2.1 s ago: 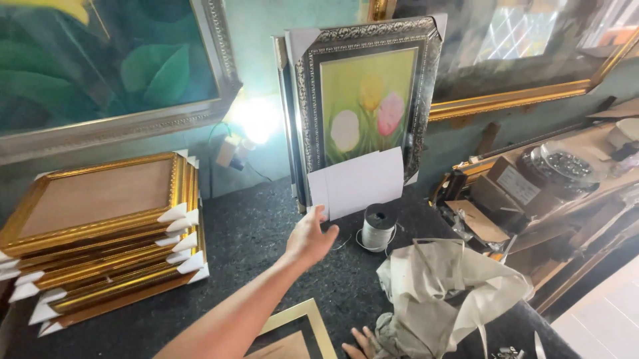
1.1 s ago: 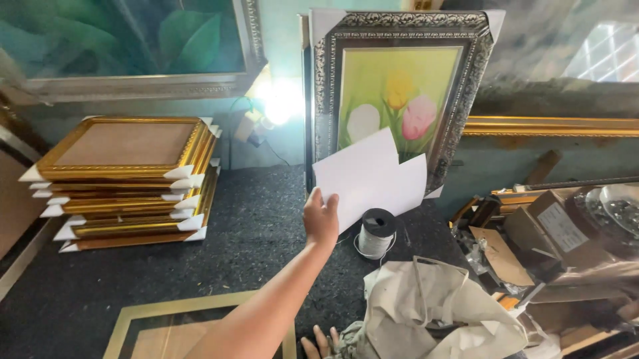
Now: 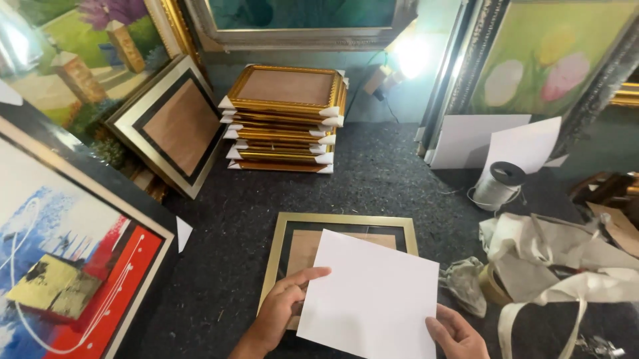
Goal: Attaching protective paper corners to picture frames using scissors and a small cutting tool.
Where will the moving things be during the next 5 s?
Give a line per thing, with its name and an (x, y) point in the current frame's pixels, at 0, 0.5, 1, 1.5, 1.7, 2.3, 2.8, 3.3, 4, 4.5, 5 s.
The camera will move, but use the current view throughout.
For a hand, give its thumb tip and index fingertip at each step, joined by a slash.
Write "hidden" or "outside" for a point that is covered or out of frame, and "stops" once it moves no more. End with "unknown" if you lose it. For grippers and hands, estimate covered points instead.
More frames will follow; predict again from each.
large white paper sheet: (371, 296) (406, 271) (411, 233) (397, 192) (375, 181) (401, 213) (405, 218) (405, 214) (408, 211) (391, 216) (410, 231)
black-handled scissors: outside outside outside (452, 297) (411, 297) (389, 307) (384, 310) (389, 305) (390, 303) (385, 310) (397, 309)
left hand: (300, 291)/(331, 271) (349, 269)/(356, 262) (366, 250)/(366, 242) (352, 229)/(356, 225) (338, 225)/(340, 225) (359, 245)/(355, 231) (360, 253)/(360, 234) (358, 252)/(357, 233) (362, 248)/(359, 228) (365, 229)/(361, 230) (382, 239)/(379, 255)
right hand: (430, 314)/(428, 308) outside outside (494, 293)/(463, 282) (415, 294)/(408, 280) (394, 297)/(374, 291) (390, 299)/(382, 304) (399, 293)/(382, 307) (389, 301)/(394, 316) (380, 311)/(396, 322) (390, 299)/(403, 319)

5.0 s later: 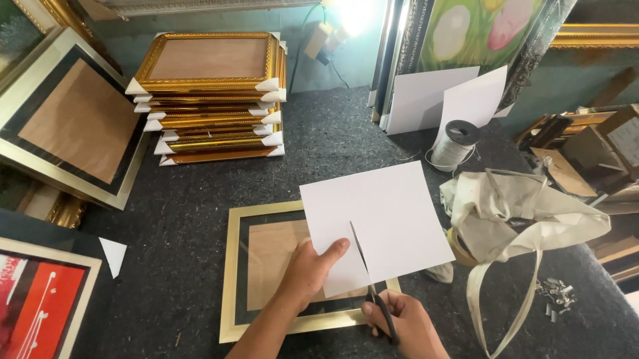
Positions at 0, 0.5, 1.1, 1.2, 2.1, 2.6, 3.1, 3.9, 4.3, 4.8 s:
large white paper sheet: (375, 226) (369, 231) (377, 248) (367, 236) (400, 207) (453, 219) (481, 227) (477, 245) stops
black-handled scissors: (371, 285) (368, 290) (383, 281) (384, 284) (449, 252) (451, 229) (464, 220) (446, 243) (408, 255) (400, 244)
small white paper strip: hidden hidden hidden hidden hidden hidden hidden (387, 217) (298, 250) (260, 255)
left hand: (345, 239)/(344, 254) (332, 224)/(331, 238) (355, 238)/(348, 249) (349, 230)/(348, 236) (402, 200)/(381, 189) (431, 208)/(435, 208) (444, 211)/(453, 225) (376, 205)/(392, 221) (285, 246)/(302, 250) (264, 258)/(271, 247)
right hand: (362, 299)/(378, 319) (356, 303)/(376, 322) (372, 302)/(391, 319) (381, 301)/(376, 322) (468, 269)/(452, 300) (444, 235)/(449, 259) (463, 219)/(451, 254) (435, 257)/(426, 267) (387, 271)/(402, 263) (380, 253)/(399, 249)

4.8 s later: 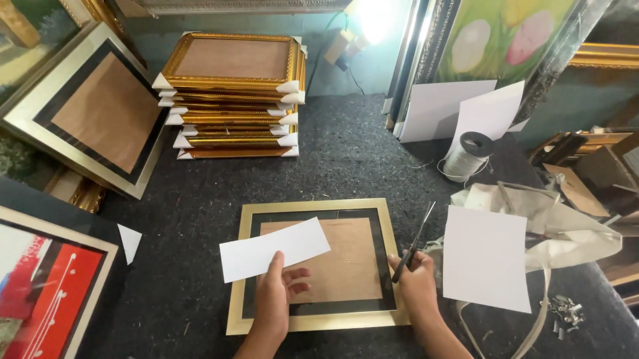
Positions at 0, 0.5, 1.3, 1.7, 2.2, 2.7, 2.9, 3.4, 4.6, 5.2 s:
black-handled scissors: (411, 249) (377, 260) (364, 271) (364, 270) (366, 271) (376, 270) (381, 270) (420, 260) (402, 261) (372, 275)
small white paper strip: (275, 249) (294, 232) (326, 231) (325, 230) (327, 231) (340, 241) (345, 240) (347, 247) (307, 229) (348, 225)
left hand: (278, 253)/(285, 243) (299, 237)/(305, 233) (331, 238)/(342, 236) (332, 238)/(349, 250) (334, 238)/(346, 243) (350, 253)/(360, 278) (355, 250)/(365, 263) (362, 262)/(370, 267) (312, 237)/(319, 240) (351, 236)/(361, 249)
right hand: (391, 256)/(409, 255) (360, 268)/(357, 266) (353, 287)/(356, 291) (352, 286)/(360, 294) (352, 292)/(366, 305) (359, 287)/(382, 305) (365, 284)/(388, 306) (388, 274)/(397, 282) (383, 272)/(392, 274) (357, 287)/(364, 294)

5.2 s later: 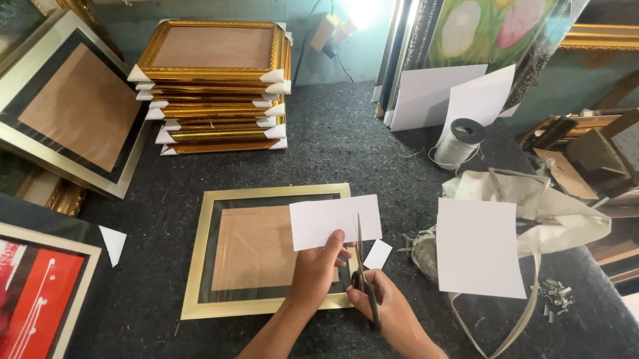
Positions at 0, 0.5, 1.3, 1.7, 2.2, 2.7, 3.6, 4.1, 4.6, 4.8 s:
black-handled scissors: (361, 271) (366, 268) (370, 271) (382, 268) (417, 256) (368, 276) (373, 271) (375, 273) (385, 270) (380, 273)
small white paper strip: (335, 221) (341, 225) (341, 225) (355, 235) (361, 246) (343, 212) (362, 224) (362, 226) (363, 234) (342, 228)
left hand: (339, 233)/(350, 245) (346, 236)/(356, 239) (338, 234)/(344, 230) (354, 241)/(363, 248) (365, 257)/(372, 261) (324, 225)/(341, 244) (343, 235)/(357, 253) (346, 233)/(359, 252) (358, 244)/(364, 258) (338, 235)/(338, 241)
right hand: (347, 285)/(354, 291) (351, 284)/(361, 289) (351, 287)/(375, 306) (364, 283)/(383, 303) (387, 266)/(396, 269) (358, 290)/(365, 297) (358, 283)/(365, 292) (355, 288)/(375, 304) (364, 284)/(380, 300) (363, 287)/(372, 296)

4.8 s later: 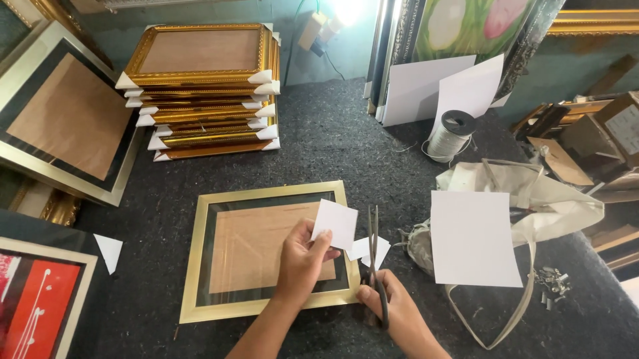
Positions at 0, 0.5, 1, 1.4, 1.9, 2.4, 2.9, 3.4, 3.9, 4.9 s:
black-handled scissors: (373, 267) (358, 281) (360, 279) (364, 281) (382, 286) (428, 290) (450, 294) (426, 285) (409, 292) (395, 312)
small white paper strip: (335, 224) (343, 232) (347, 233) (346, 235) (360, 239) (371, 245) (361, 249) stops
left hand: (329, 231)/(329, 238) (336, 230)/(333, 220) (342, 232)/(338, 223) (345, 232)/(343, 223) (366, 235)/(370, 222) (387, 236)/(383, 221) (375, 274)/(368, 255) (318, 302)/(320, 323) (292, 292)/(293, 311) (181, 256)/(188, 260)
right hand: (357, 282)/(367, 291) (344, 300)/(365, 304) (348, 295)/(363, 302) (346, 297)/(368, 308) (361, 302)/(388, 315) (392, 305)/(418, 318) (424, 309)/(448, 308) (421, 304)/(418, 299) (412, 311)/(408, 315) (341, 217)/(347, 212)

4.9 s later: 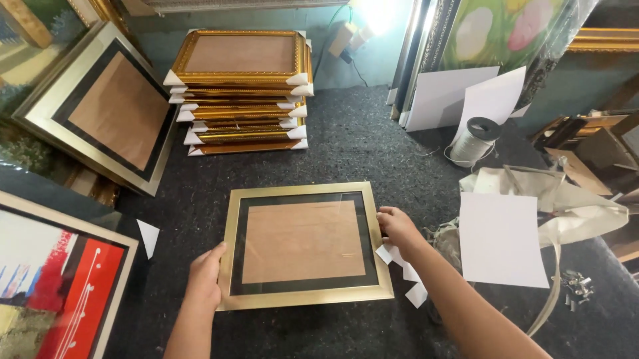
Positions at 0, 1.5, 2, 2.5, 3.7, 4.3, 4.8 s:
pale gold picture frame with black mat: (304, 242) (264, 217) (266, 216) (264, 214) (265, 216) stops
small white paper strip: (385, 253) (403, 249) (394, 200) (377, 200) (380, 192) (374, 194) (376, 200)
left hand: (225, 245)/(229, 249) (396, 193)/(384, 177) (380, 166)/(393, 178) (387, 202)/(382, 184) (389, 190)/(376, 181) (390, 189)/(376, 184) (389, 194)/(397, 186)
right hand: (377, 214)/(380, 210) (420, 248)/(415, 241) (414, 210)/(423, 208) (398, 203)/(402, 199) (374, 238)/(407, 196) (385, 221)/(393, 193) (387, 204)/(384, 196)

